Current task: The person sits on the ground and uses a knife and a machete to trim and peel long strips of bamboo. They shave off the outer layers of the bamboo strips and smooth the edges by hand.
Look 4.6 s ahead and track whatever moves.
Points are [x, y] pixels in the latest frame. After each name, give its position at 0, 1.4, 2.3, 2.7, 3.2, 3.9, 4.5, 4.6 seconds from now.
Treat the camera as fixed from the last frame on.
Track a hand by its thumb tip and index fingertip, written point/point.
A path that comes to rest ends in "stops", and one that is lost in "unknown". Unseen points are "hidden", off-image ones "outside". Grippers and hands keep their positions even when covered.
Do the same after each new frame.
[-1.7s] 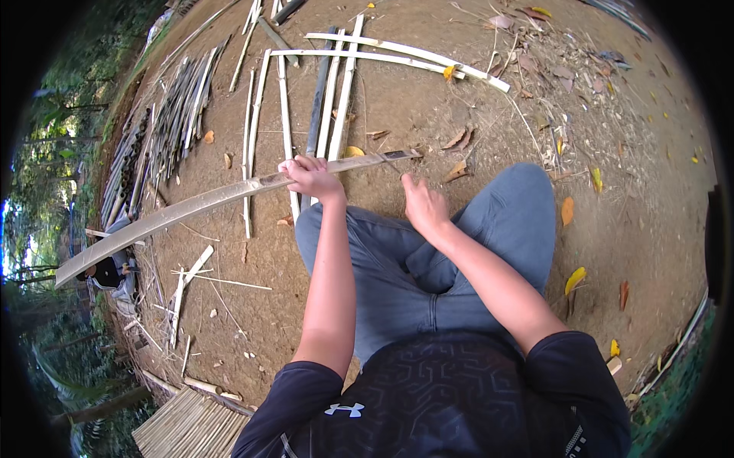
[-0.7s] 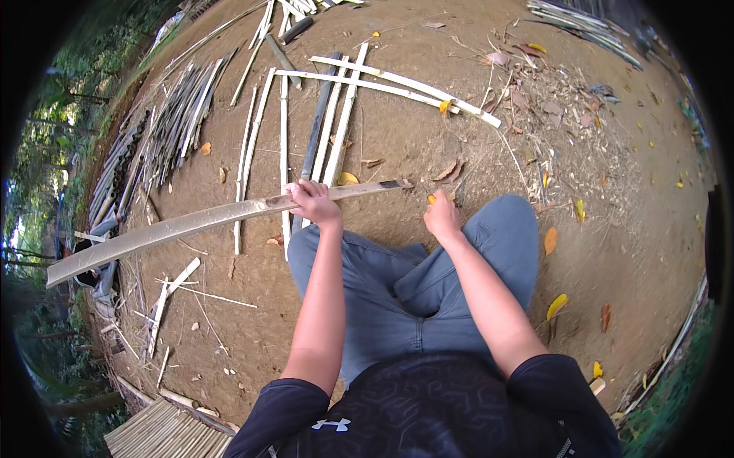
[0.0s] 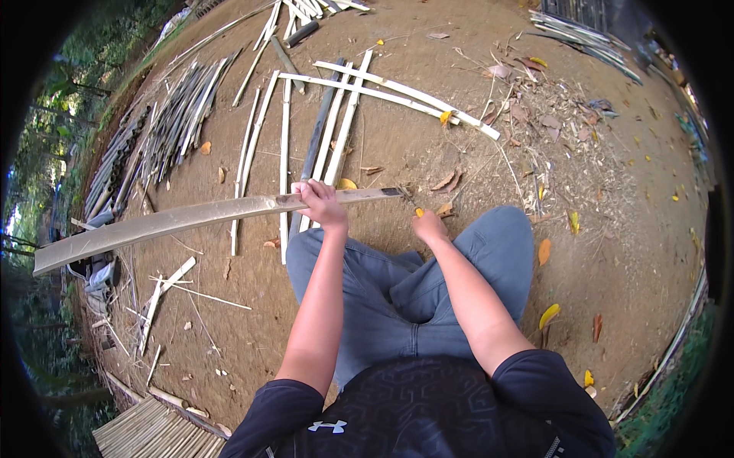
long split bamboo strip with dark outer skin: [259, 205] [262, 245] [272, 273] [276, 282] [295, 287] [300, 281] stops
knife with yellow handle: [419, 211] [417, 205] [426, 198] [423, 200] [422, 208] [416, 214] stops
left hand: [305, 182]/[309, 191] [314, 218]/[304, 213] [316, 245]/[326, 252] [318, 251]/[331, 262] [411, 252]/[408, 248] [379, 243]/[376, 220] [398, 257]/[397, 244] [407, 272]/[407, 263]
right hand: [414, 217]/[423, 216] [411, 211]/[418, 213] [420, 203]/[423, 209] [416, 207]/[419, 212] [417, 213]/[424, 216] [415, 220]/[420, 225] stops

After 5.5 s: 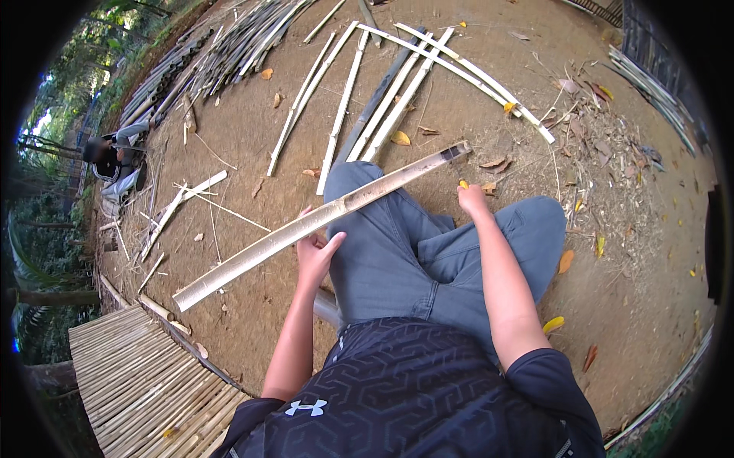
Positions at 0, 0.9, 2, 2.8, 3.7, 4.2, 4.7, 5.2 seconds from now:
long split bamboo strip with dark outer skin: [335, 208] [349, 78] [278, 106] [278, 100] [291, 89] [289, 103] [298, 101] [288, 106]
knife with yellow handle: [462, 182] [482, 176] [452, 168] [428, 168] [431, 148] [423, 157] [423, 166] [423, 165]
left hand: [340, 234]/[315, 212] [409, 85]/[403, 86] [332, 104]/[335, 116] [333, 101]/[337, 112] [338, 95]/[344, 106] [335, 105]/[343, 108] [345, 100]/[347, 115] [340, 104]/[342, 118]
right hand: [458, 186]/[465, 191] [475, 176]/[472, 186] [450, 168]/[458, 176] [429, 169]/[435, 179] [423, 156]/[432, 164] [423, 161]/[429, 170] [422, 167]/[430, 177] [424, 168]/[433, 171]

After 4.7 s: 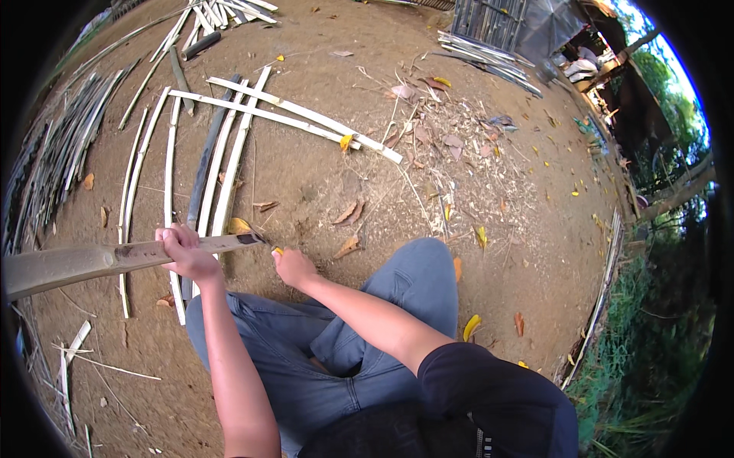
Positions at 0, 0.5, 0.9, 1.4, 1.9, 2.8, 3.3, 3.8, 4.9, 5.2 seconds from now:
knife with yellow handle: [275, 248] [275, 248] [276, 241] [271, 230] [270, 230] [275, 243] [272, 224] [278, 221] stops
right hand: [275, 251]/[286, 256] [278, 252]/[287, 249] [280, 251]/[289, 250] [273, 247]/[282, 244] [272, 245]/[279, 239] [282, 255]/[285, 245] [273, 240]/[283, 237] stops

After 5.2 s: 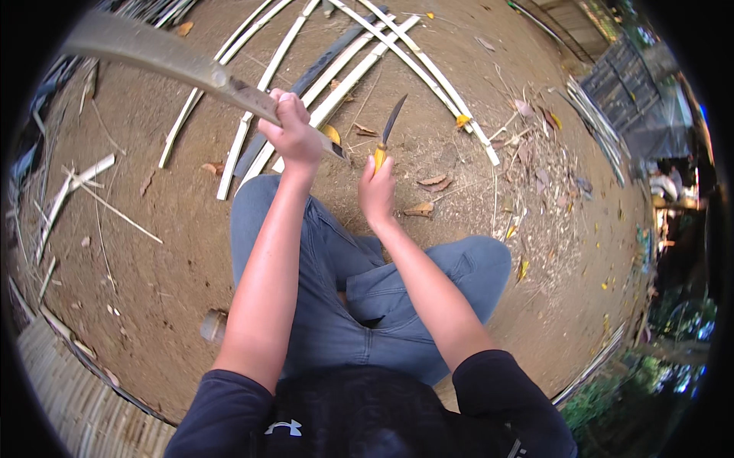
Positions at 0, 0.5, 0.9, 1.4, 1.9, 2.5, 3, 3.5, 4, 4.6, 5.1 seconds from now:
long split bamboo strip with dark outer skin: [218, 79] [238, 82] [268, 72] [267, 79] [251, 79] [247, 96] [260, 84] [239, 92] [230, 88] [226, 86] [231, 77]
knife with yellow handle: [381, 148] [377, 154] [371, 173] [377, 154] [376, 161] [377, 161] [363, 166] [364, 167] [366, 179] [367, 138] [364, 177]
left hand: [286, 93]/[289, 114] [285, 95]/[288, 117] [306, 91]/[313, 110] [300, 95]/[305, 115] [299, 96]/[302, 116] [295, 100]/[302, 122] [309, 96]/[312, 119] [300, 98]/[299, 119] [295, 95]/[299, 118] [292, 95]/[294, 118] [307, 90]/[302, 114]
right hand: [362, 165]/[370, 169] [368, 162]/[376, 166] [370, 183]/[381, 182] [365, 166]/[376, 166] [366, 171]/[376, 172] [371, 174]/[379, 171] [364, 170]/[372, 169] [366, 173]/[374, 169] [363, 182]/[374, 179] [357, 161]/[366, 161] [363, 185]/[372, 183]

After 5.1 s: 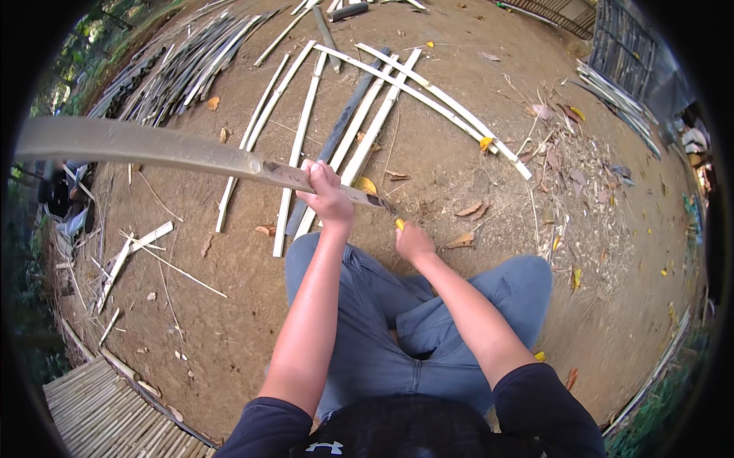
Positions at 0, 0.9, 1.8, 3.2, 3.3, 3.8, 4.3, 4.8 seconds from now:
long split bamboo strip with dark outer skin: [252, 166] [233, 183] [235, 185] [226, 192] [216, 201] [209, 209] [211, 194] [211, 179]
knife with yellow handle: [398, 221] [389, 215] [385, 207] [413, 200] [403, 215] [385, 231] [381, 230] [378, 223]
left hand: [316, 163]/[318, 183] [304, 170]/[308, 187] [305, 175]/[309, 193] [299, 178]/[303, 195] [294, 186]/[298, 201] [290, 189]/[294, 205] [295, 181]/[300, 196] [293, 173]/[301, 190]
right hand: [399, 229]/[407, 225] [387, 224]/[395, 224] [383, 220]/[391, 221] [406, 215]/[416, 219] [402, 223]/[413, 224] [386, 244]/[392, 243] [380, 243]/[385, 242] [376, 237]/[382, 236]

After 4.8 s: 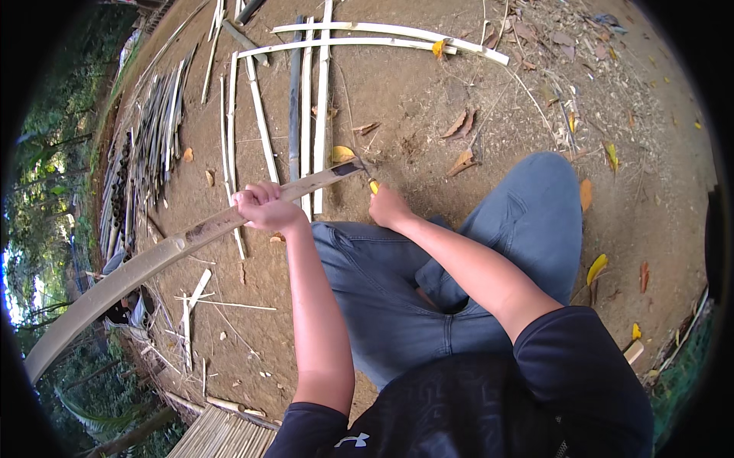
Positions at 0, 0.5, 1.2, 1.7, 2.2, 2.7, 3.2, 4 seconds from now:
long split bamboo strip with dark outer skin: [179, 244] [178, 242] [175, 232] [193, 245] [202, 217] [220, 195] [234, 166] [247, 129]
knife with yellow handle: [373, 183] [384, 183] [383, 180] [380, 173] [456, 135] [459, 136] stops
left hand: [242, 196]/[256, 206] [243, 195]/[258, 207] [245, 185]/[260, 198] [244, 201]/[256, 212] [253, 183]/[264, 195] [266, 165]/[278, 177] [281, 147]/[292, 161] [349, 154]/[340, 140]
right hand: [375, 198]/[383, 193] [382, 199]/[386, 191] [378, 202]/[387, 196] [377, 185]/[389, 187] [452, 151]/[456, 155] stops

